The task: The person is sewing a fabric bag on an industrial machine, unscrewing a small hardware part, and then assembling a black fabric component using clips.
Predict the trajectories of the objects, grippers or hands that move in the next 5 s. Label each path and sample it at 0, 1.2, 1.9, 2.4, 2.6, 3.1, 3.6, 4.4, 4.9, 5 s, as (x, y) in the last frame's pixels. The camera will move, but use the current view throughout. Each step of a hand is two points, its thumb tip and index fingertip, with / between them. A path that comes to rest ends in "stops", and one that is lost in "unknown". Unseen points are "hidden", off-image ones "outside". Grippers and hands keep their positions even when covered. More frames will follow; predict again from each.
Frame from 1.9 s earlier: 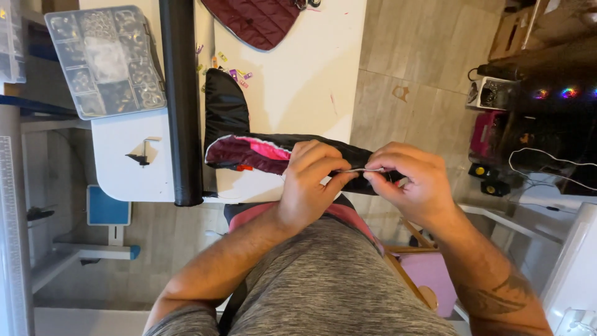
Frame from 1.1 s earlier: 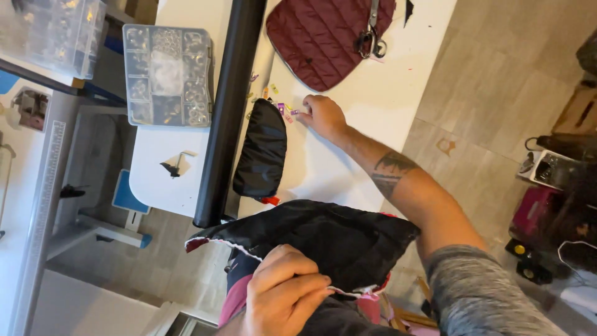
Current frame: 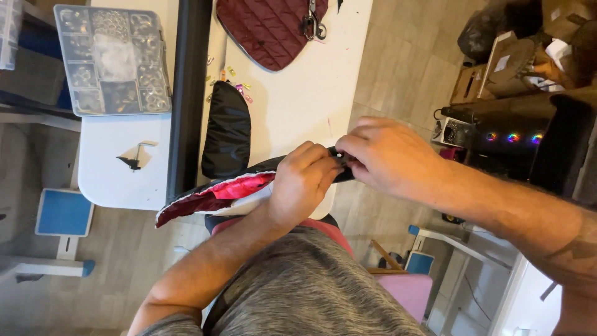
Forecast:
black fabric piece with maroon and pink quilted side: (261, 182) (293, 171) (198, 138) (189, 145) (191, 154) (177, 165) (200, 139) (218, 141) (204, 135) (200, 129)
light purple sewing clip: (340, 155) hidden (267, 113) (282, 116) hidden hidden hidden hidden (315, 158) (309, 148)
pink sewing clip: hidden (255, 95) (240, 88) (287, 113) (288, 131) (268, 154) hidden hidden (300, 163) (294, 156)
left hand: (339, 164)/(336, 167) (331, 187)/(330, 185) (231, 150)/(233, 151) (260, 136)/(260, 143) (267, 145)/(267, 150) (266, 154)/(261, 150) (252, 162)/(245, 161) (274, 148)/(267, 152) (246, 160)/(250, 168) (244, 157)/(243, 166)
right hand: (351, 167)/(352, 157) (366, 173)/(363, 170) (246, 94)/(245, 95) (285, 124)/(296, 118) (289, 132)/(302, 132) (274, 159)/(282, 152) (284, 156)/(288, 155) (307, 153)/(311, 155) (271, 105)/(263, 95) (246, 92)/(252, 93)

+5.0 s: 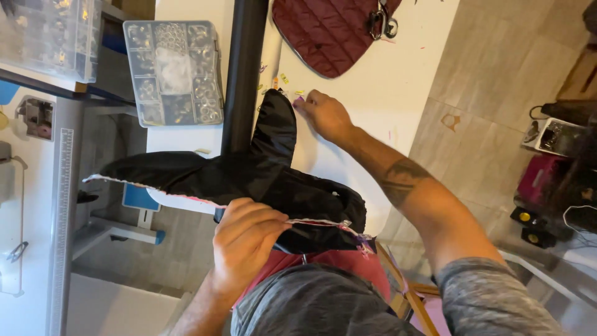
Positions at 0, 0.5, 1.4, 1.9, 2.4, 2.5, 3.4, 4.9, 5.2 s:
black fabric piece with maroon and pink quilted side: (243, 187) (226, 184) (232, 204) (257, 202) (278, 213) (284, 214) (193, 200) (224, 177) (219, 174)
light purple sewing clip: (364, 241) (354, 209) hidden hidden hidden hidden (327, 198) hidden hidden
pink sewing clip: (345, 224) (338, 197) hidden hidden hidden hidden (324, 190) hidden hidden
purple sewing clip: (298, 102) (330, 118) (324, 207) hidden hidden hidden (302, 186) hidden hidden
yellow-green sewing clip: (298, 92) (298, 92) (298, 92) (298, 92) (298, 92) (298, 92) (304, 99) hidden (306, 185)
left hand: (287, 221)/(285, 231) (285, 200)/(283, 207) (301, 210)/(296, 220) (295, 213)/(278, 203) (300, 208)/(294, 206) (299, 206)/(296, 201) (231, 203)/(237, 205) (257, 193)/(261, 196) (255, 192)/(259, 195)
right hand: (300, 109)/(306, 108) (324, 126)/(330, 117) (327, 201)/(342, 210) (331, 200)/(335, 200) (354, 196)/(355, 195) (354, 198)/(355, 196) (305, 101)/(302, 101) (308, 188)/(310, 189) (302, 192)/(303, 179)

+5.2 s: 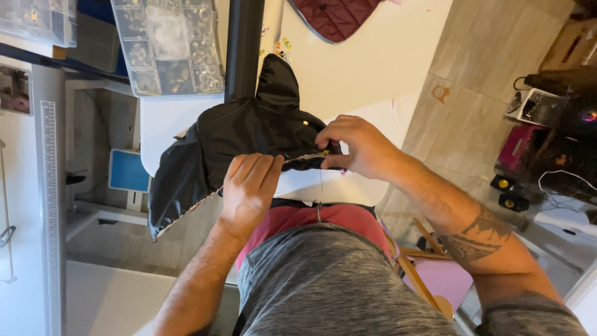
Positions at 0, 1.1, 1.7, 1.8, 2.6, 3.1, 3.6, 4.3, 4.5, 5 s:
black fabric piece with maroon and pink quilted side: (238, 140) (250, 140) (262, 167) (262, 167) (310, 207) (301, 196) (214, 183) (241, 176) (248, 177) (312, 215)
purple sewing clip: hidden hidden hidden hidden hidden hidden (336, 172) (373, 210) (384, 222) hidden
yellow-green sewing clip: (326, 151) (330, 151) (333, 159) hidden hidden hidden (310, 168) hidden hidden hidden
clear and dark sewing clip: hidden hidden hidden hidden hidden hidden (285, 56) (333, 170) (337, 186) hidden
left hand: (277, 158)/(280, 161) (290, 148)/(293, 151) (304, 164)/(305, 165) (310, 171)/(309, 169) (319, 185)/(311, 186) (317, 190)/(318, 188) (267, 188)/(269, 188) (298, 182)/(299, 182) (312, 189)/(312, 188) (318, 198)/(312, 189)
right hand: (320, 159)/(321, 145) (335, 147)/(335, 140) (322, 168)/(318, 151) (323, 173)/(321, 163) (342, 192)/(341, 188) (341, 191)/(343, 191) (288, 62)/(295, 62) (332, 171)/(339, 168) (336, 186)/(344, 183) (341, 194)/(347, 188)

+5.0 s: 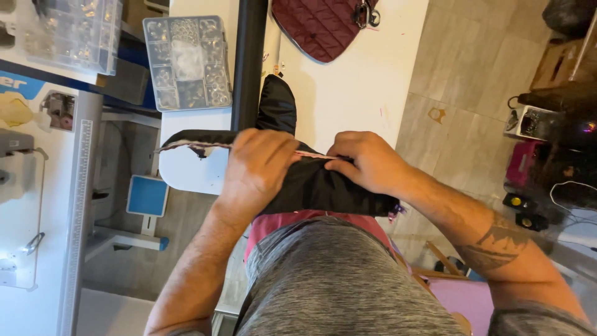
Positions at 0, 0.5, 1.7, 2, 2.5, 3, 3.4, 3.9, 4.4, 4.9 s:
black fabric piece with maroon and pink quilted side: (298, 177) (331, 157) (350, 145) (357, 138) (362, 130) (355, 132) (357, 134) (365, 134) (299, 118) (189, 106)
purple sewing clip: hidden hidden hidden (403, 210) (385, 211) (390, 208) (393, 209) (405, 214) hidden hidden
clear and dark sewing clip: hidden hidden (401, 165) hidden hidden hidden hidden (409, 169) (340, 158) (271, 148)
left hand: (298, 151)/(294, 147) (316, 146)/(300, 141) (342, 124)/(331, 126) (355, 108)/(343, 110) (364, 107)/(344, 100) (316, 99)/(315, 82) (362, 99)/(357, 77) (386, 114)/(384, 123) (321, 148)/(319, 153) (208, 137)/(215, 142)
right hand: (325, 164)/(331, 160) (362, 161)/(367, 160) (375, 159)/(379, 158) (376, 154)/(381, 157) (382, 149)/(384, 156) (388, 145)/(391, 151) (387, 150)/(388, 157) (382, 157)/(386, 158) (349, 159)/(347, 161) (283, 70)/(285, 70)

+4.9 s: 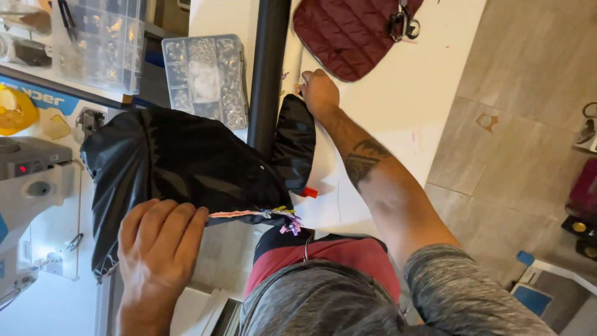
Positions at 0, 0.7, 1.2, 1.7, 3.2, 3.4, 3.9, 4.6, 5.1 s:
black fabric piece with maroon and pink quilted side: (177, 173) (178, 141) (228, 159) (330, 192) (393, 195) (398, 195) (387, 139) (381, 177) (380, 171)
purple sewing clip: hidden hidden hidden (383, 296) (383, 301) (383, 293) (383, 274) (383, 253) (380, 255)
clear and dark sewing clip: (266, 214) hidden hidden (396, 252) hidden hidden hidden hidden hidden
small clear-backed sewing clip: (301, 89) (260, 178) hidden hidden hidden hidden hidden hidden hidden
left hand: (197, 205)/(204, 211) (234, 169)/(235, 174) (285, 197)/(281, 195) (277, 203)/(258, 191) (372, 183)/(372, 168) (374, 180)/(376, 170) (387, 197)/(396, 204) (382, 178)/(384, 180) (400, 185)/(394, 186)
right hand: (305, 86)/(308, 85) (260, 179)/(286, 191) (292, 193)/(300, 190) (381, 182)/(388, 182) (415, 212)/(426, 214) (412, 215)/(424, 217) (418, 197)/(423, 195) (404, 185)/(410, 175) (400, 185)/(408, 174)

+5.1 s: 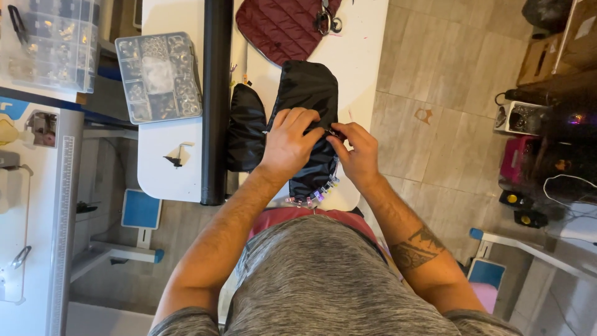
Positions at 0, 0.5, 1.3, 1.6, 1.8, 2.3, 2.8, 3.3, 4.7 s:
black fabric piece with maroon and pink quilted side: (308, 121) (312, 123) (312, 123) (312, 122) (312, 121) (302, 122) (290, 120) (240, 125) (188, 109)
purple sewing clip: (318, 195) (314, 197) (314, 196) (313, 196) (313, 197) (308, 198) (298, 200) hidden (245, 181)
orange sewing clip: hidden hidden (250, 81) (250, 81) (250, 81) (250, 81) (250, 81) hidden (265, 138)
left hand: (323, 127)/(319, 131) (327, 128)/(322, 132) (326, 131)/(324, 132) (328, 130)/(327, 132) (328, 129)/(323, 132) (326, 129)/(319, 137) (313, 129)/(307, 137) (250, 155)/(255, 155) (203, 122)/(208, 126)
right hand: (327, 135)/(332, 124) (327, 140)/(335, 126) (329, 138)/(333, 141) (330, 140)/(334, 143) (330, 141)/(333, 143) (335, 134)/(332, 141) (320, 145)/(326, 140) (306, 123)/(306, 120) (265, 141)/(279, 135)

